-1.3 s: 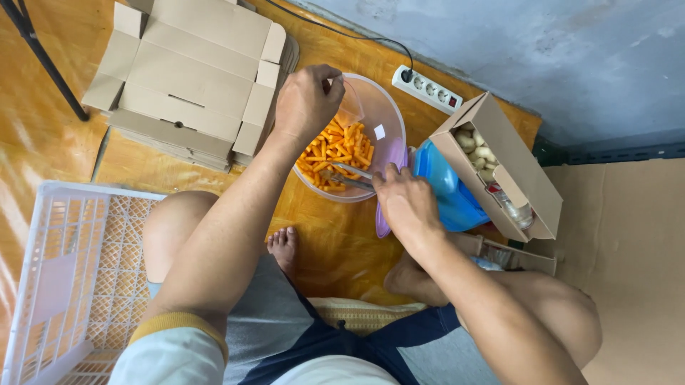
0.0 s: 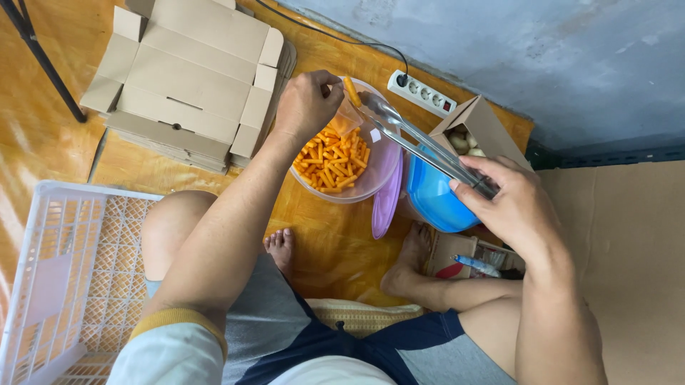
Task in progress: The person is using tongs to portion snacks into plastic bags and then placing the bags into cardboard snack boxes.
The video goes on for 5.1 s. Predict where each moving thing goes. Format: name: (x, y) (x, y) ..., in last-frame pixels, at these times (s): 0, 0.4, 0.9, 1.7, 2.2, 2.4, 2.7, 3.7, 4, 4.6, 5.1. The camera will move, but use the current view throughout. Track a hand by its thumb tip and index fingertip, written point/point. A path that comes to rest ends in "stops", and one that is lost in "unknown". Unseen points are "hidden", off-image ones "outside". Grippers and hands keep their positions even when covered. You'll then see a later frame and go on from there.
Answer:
metal tongs: (426, 147) (426, 148) (422, 148) (429, 157) (426, 154) (427, 149) (434, 148) (443, 142) (440, 146) (364, 181) (380, 179)
small clear plastic bag: (344, 112) (341, 112) (344, 114) (348, 121) (352, 124) (351, 123) (347, 118) (344, 100) (337, 94) stops
orange snack stick: (352, 91) (347, 91) (351, 95) (357, 110) (359, 116) hidden hidden hidden hidden hidden hidden
left hand: (336, 88)/(339, 88) (335, 85)/(338, 85) (338, 90)/(343, 90) (341, 95)/(344, 97) (346, 98)/(348, 106) (342, 98)/(347, 104) (335, 90)/(341, 96) (328, 75)/(334, 77) (325, 69)/(331, 71) (325, 76)/(328, 77) (325, 72)/(322, 84)
right hand: (455, 186)/(460, 160) (459, 187)/(462, 165) (453, 187)/(458, 163) (461, 193)/(465, 169) (456, 189)/(462, 167) (456, 186)/(463, 164) (460, 186)/(467, 164) (469, 181)/(478, 160) (462, 184)/(469, 163) (385, 194)/(378, 177) (397, 195)/(398, 177)

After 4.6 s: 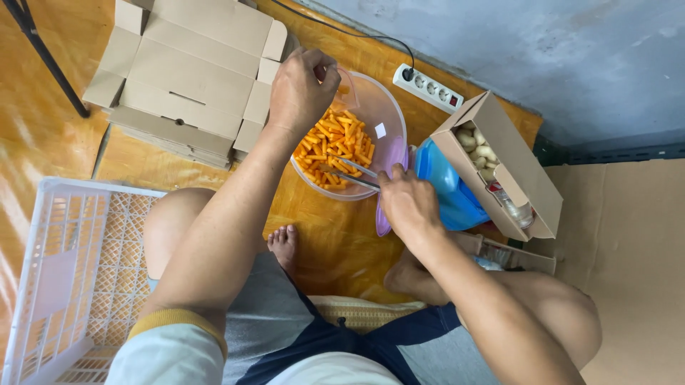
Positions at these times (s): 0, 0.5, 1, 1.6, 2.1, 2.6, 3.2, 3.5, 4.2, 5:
metal tongs: (368, 178) (384, 176) (451, 167) (431, 167) (432, 163) (392, 176) (357, 163) (370, 164) (452, 156) (426, 157)
small clear plastic bag: (341, 94) (340, 91) (342, 100) (355, 127) (356, 124) (348, 98) (347, 95) (344, 92) (352, 106) (350, 117)
orange snack stick: hidden (339, 153) (370, 111) (374, 125) hidden hidden hidden hidden hidden hidden
orange snack stick: hidden hidden hidden hidden hidden hidden hidden (331, 141) (376, 98) (360, 119)
left hand: (329, 70)/(332, 71) (328, 66)/(326, 78) (341, 77)/(342, 83) (355, 103)/(356, 105) (356, 101)/(355, 100) (335, 71)/(336, 78) (337, 72)/(337, 79) (333, 69)/(334, 74) (342, 86)/(346, 89) (344, 95)/(347, 97)
right hand: (390, 191)/(383, 173) (402, 192)/(403, 174) (489, 207)/(492, 181) (458, 198)/(467, 177) (459, 202)/(470, 174) (406, 197)/(416, 182) (374, 175)/(378, 169) (387, 182)/(391, 163) (490, 196)/(496, 168) (465, 193)/(468, 168)

